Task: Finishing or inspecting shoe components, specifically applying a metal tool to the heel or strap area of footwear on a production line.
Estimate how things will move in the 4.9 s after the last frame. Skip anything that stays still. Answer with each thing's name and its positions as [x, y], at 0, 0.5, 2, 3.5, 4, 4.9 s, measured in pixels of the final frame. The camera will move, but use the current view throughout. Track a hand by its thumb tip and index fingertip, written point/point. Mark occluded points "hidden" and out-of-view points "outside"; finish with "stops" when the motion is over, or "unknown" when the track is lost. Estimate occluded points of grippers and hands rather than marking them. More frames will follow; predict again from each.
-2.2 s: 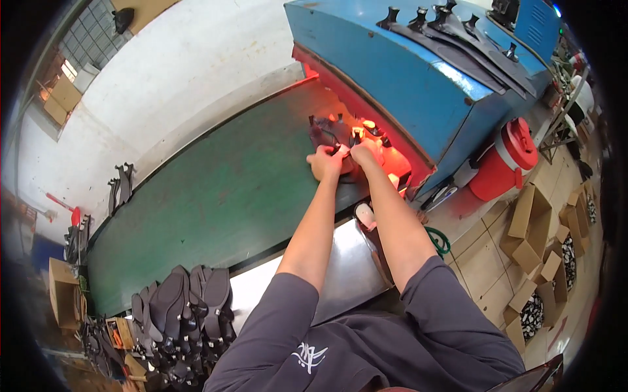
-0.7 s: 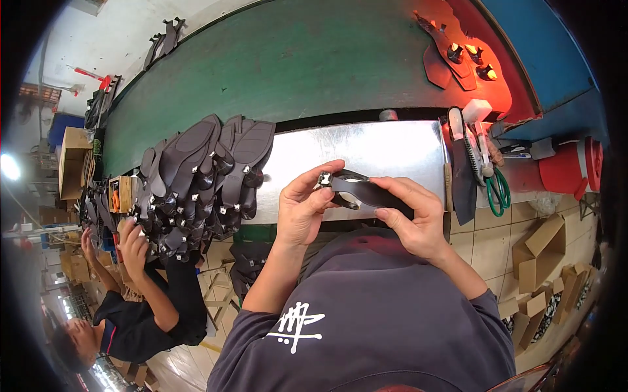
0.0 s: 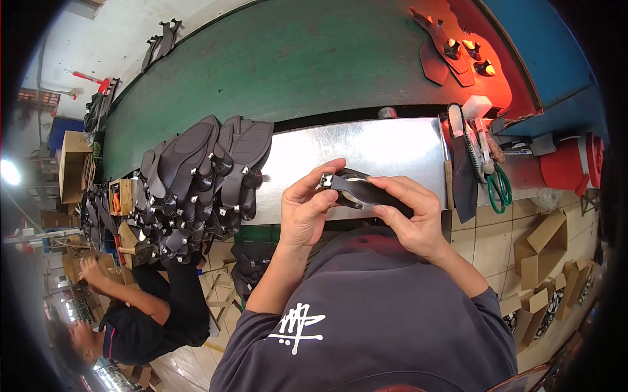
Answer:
black shoe sole: [378, 195] [379, 203] [383, 201] [386, 206] [381, 210] [369, 180]
glossy black shoe heel: [337, 187] [336, 193] [349, 196] [344, 198] [343, 214] [298, 196]
thin metal tool with wooden handle: [447, 171] [447, 171] [447, 171] [447, 171] [447, 171] [420, 172]
left hand: [333, 197]/[331, 168] [334, 206]/[329, 175] [332, 205]/[348, 178] [334, 185]/[341, 158] [343, 202]/[354, 192] [299, 185]/[302, 179]
right hand: [378, 210]/[372, 181] [379, 215]/[368, 187] [375, 209]/[369, 185] [367, 215]/[369, 203] [370, 212]/[379, 205] [403, 173]/[405, 159]

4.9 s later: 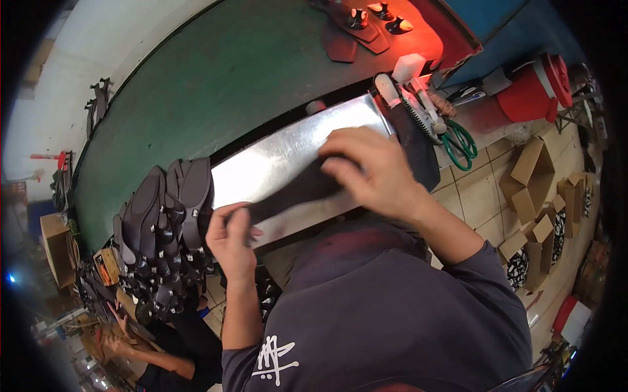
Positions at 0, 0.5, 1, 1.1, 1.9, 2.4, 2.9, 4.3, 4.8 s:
black shoe sole: [306, 186] [285, 164] [285, 154] [295, 149] [305, 161] [307, 167] [281, 138] [278, 158] [276, 156]
glossy black shoe heel: [245, 223] [266, 223] [271, 223] [278, 223] [273, 215] [266, 220] [268, 212] [301, 206] [316, 197]
thin metal tool with wooden handle: [359, 157] [346, 162] [307, 222] [303, 220] [306, 217] [306, 209] [296, 230] [307, 189] [337, 167]
left hand: [242, 213]/[244, 206] [252, 206]/[264, 198] [254, 192]/[269, 193] [261, 190]/[277, 192] [231, 196]/[273, 192] [213, 216]/[268, 195] [223, 184]/[263, 184] [287, 194]/[299, 183] [295, 191]/[305, 171]
right hand: [337, 169]/[335, 153] [359, 165]/[347, 148] [320, 220]/[298, 191] [315, 220]/[294, 192] [309, 218]/[298, 191] [315, 211]/[306, 206] [312, 224]/[306, 220] [303, 215]/[290, 184] [322, 187]/[309, 174]

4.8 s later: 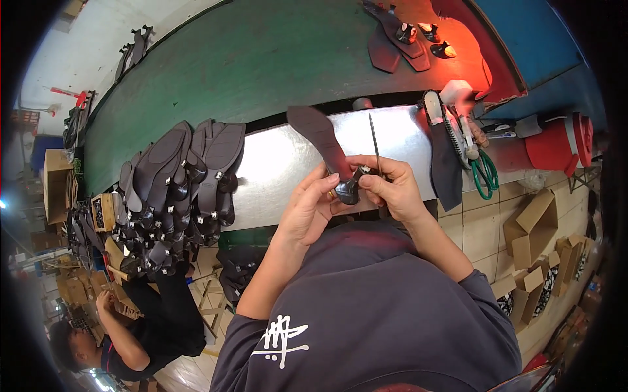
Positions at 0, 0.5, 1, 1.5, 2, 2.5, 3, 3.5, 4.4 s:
black shoe sole: [322, 139] [300, 131] [273, 131] [203, 124] hidden hidden hidden hidden hidden
glossy black shoe heel: [350, 188] [348, 178] [351, 169] [240, 186] hidden hidden hidden hidden hidden
thin metal tool with wooden handle: [379, 165] [373, 173] [359, 174] [408, 128] [413, 136] [418, 144] stops
black shoe sole: [395, 29] [395, 29] [395, 29] [395, 29] [395, 29] [395, 29] [395, 35] [395, 86] [369, 185]
glossy black shoe heel: [406, 33] [406, 33] [406, 33] [406, 33] [406, 33] [406, 33] [395, 27] [380, 71] [312, 186]
left hand: [333, 177]/[344, 161] [335, 174]/[329, 145] [341, 182]/[320, 139] [222, 181]/[215, 155] [112, 238]/[116, 237] [314, 62]/[311, 51] [400, 31]/[382, 21] [363, 78]/[362, 64] [297, 182]/[304, 163]
right hand: [360, 180]/[349, 165] [377, 177]/[366, 146] [359, 183]/[348, 153] [417, 140]/[410, 121] [416, 137]/[414, 116] [384, 165]/[379, 156] [379, 168]/[375, 157] [398, 150]/[386, 145] [373, 170]/[364, 157]

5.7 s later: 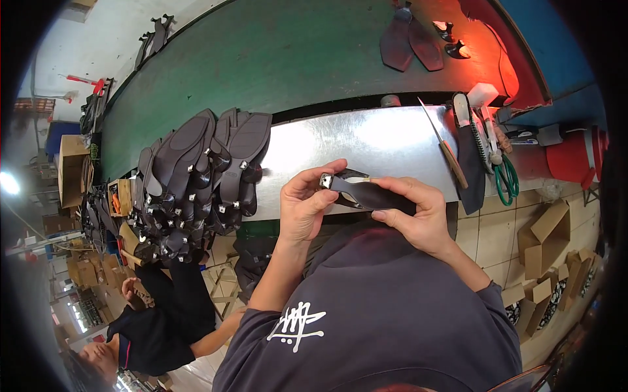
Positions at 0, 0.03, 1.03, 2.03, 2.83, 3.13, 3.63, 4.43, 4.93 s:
black shoe sole: [378, 195] [378, 195] [377, 195] [386, 202] [386, 198] [389, 194] [386, 201] [387, 202] [391, 204]
glossy black shoe heel: [338, 186] [337, 186] [338, 187] [346, 193] [352, 186] [352, 185] [353, 181] [346, 196] [351, 204]
left hand: [334, 197]/[331, 170] [334, 197]/[331, 170] [337, 199]/[332, 172] [331, 208]/[337, 183] [338, 194]/[351, 168] [345, 195]/[352, 167] [349, 187]/[355, 164] [342, 181]/[358, 175] [356, 190]/[362, 187]
right hand: [378, 216]/[377, 182] [378, 215]/[377, 183] [382, 214]/[376, 181] [378, 209]/[371, 185] [377, 202]/[372, 195] [376, 205]/[371, 198] [372, 214]/[375, 200] [377, 206]/[383, 193] [378, 204]/[386, 198]

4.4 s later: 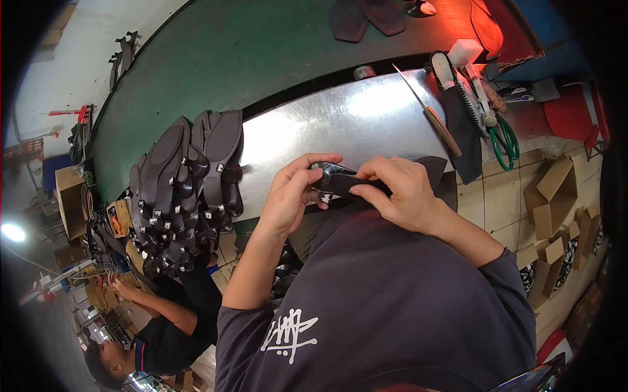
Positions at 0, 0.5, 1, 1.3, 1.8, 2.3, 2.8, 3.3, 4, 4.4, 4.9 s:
thin metal tool with wooden handle: [428, 112] [428, 112] [428, 112] [428, 112] [428, 112] [383, 141] [356, 184] [352, 192] [347, 188] [332, 227] [342, 182]
black shoe sole: [371, 184] [376, 185] [374, 192] [374, 189] [338, 154] [327, 123] [348, 107] [359, 114] [381, 128] [320, 101] [281, 133]
glossy black shoe heel: [325, 184] [333, 191] [329, 199] [330, 202] [278, 190] [309, 185] [322, 187] [317, 181] [310, 193] [300, 182] [314, 181]
left hand: [318, 169]/[336, 159] [336, 175]/[343, 170] [334, 180]/[340, 182] [334, 184]/[339, 182] [277, 171]/[281, 162] [299, 164]/[316, 157] [310, 149]/[328, 156] [273, 149]/[312, 150] [253, 166]/[308, 168] [253, 147]/[292, 154] [255, 152]/[303, 152]
right hand: [361, 190]/[364, 175] [362, 187]/[369, 180] [357, 192]/[364, 184] [358, 187]/[359, 183] [378, 119]/[372, 92] [392, 152]/[378, 132] [362, 184]/[347, 157] [356, 193]/[342, 163] [359, 192]/[350, 183] [346, 234]/[340, 229] [354, 189]/[351, 185]

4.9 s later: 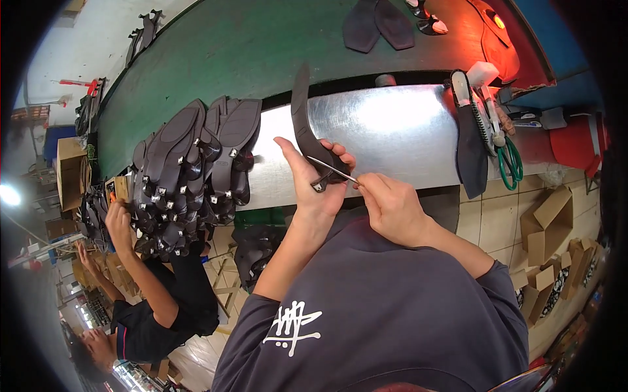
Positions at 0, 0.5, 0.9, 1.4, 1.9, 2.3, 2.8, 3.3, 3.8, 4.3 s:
thin metal tool with wooden handle: [356, 181] [354, 196] [354, 194] [352, 187] [344, 212] [362, 186] [382, 176] [372, 167] [368, 173] [398, 140]
black shoe sole: [302, 125] [307, 120] [302, 124] [277, 114] [281, 111] [307, 108] [295, 118] [277, 141] [282, 137] [266, 131]
glossy black shoe heel: [329, 177] [331, 183] [325, 171] [328, 175] [328, 171] [342, 156] [356, 157] [363, 159] [361, 157] [344, 166]
left hand: [273, 141]/[321, 148] [288, 135]/[328, 154] [276, 129]/[316, 144] [264, 142]/[314, 155] [267, 133]/[313, 147] [279, 126]/[330, 103] [338, 149]/[335, 120] [355, 167]/[329, 129] [352, 163]/[330, 130] [335, 167]/[318, 130]
right hand: [366, 190]/[364, 185] [362, 202]/[361, 201] [361, 201]/[360, 200] [355, 196]/[362, 195] [346, 220]/[352, 219] [369, 186]/[354, 145] [384, 167]/[361, 146] [373, 170]/[354, 147] [371, 172]/[354, 151] [403, 131]/[376, 138]

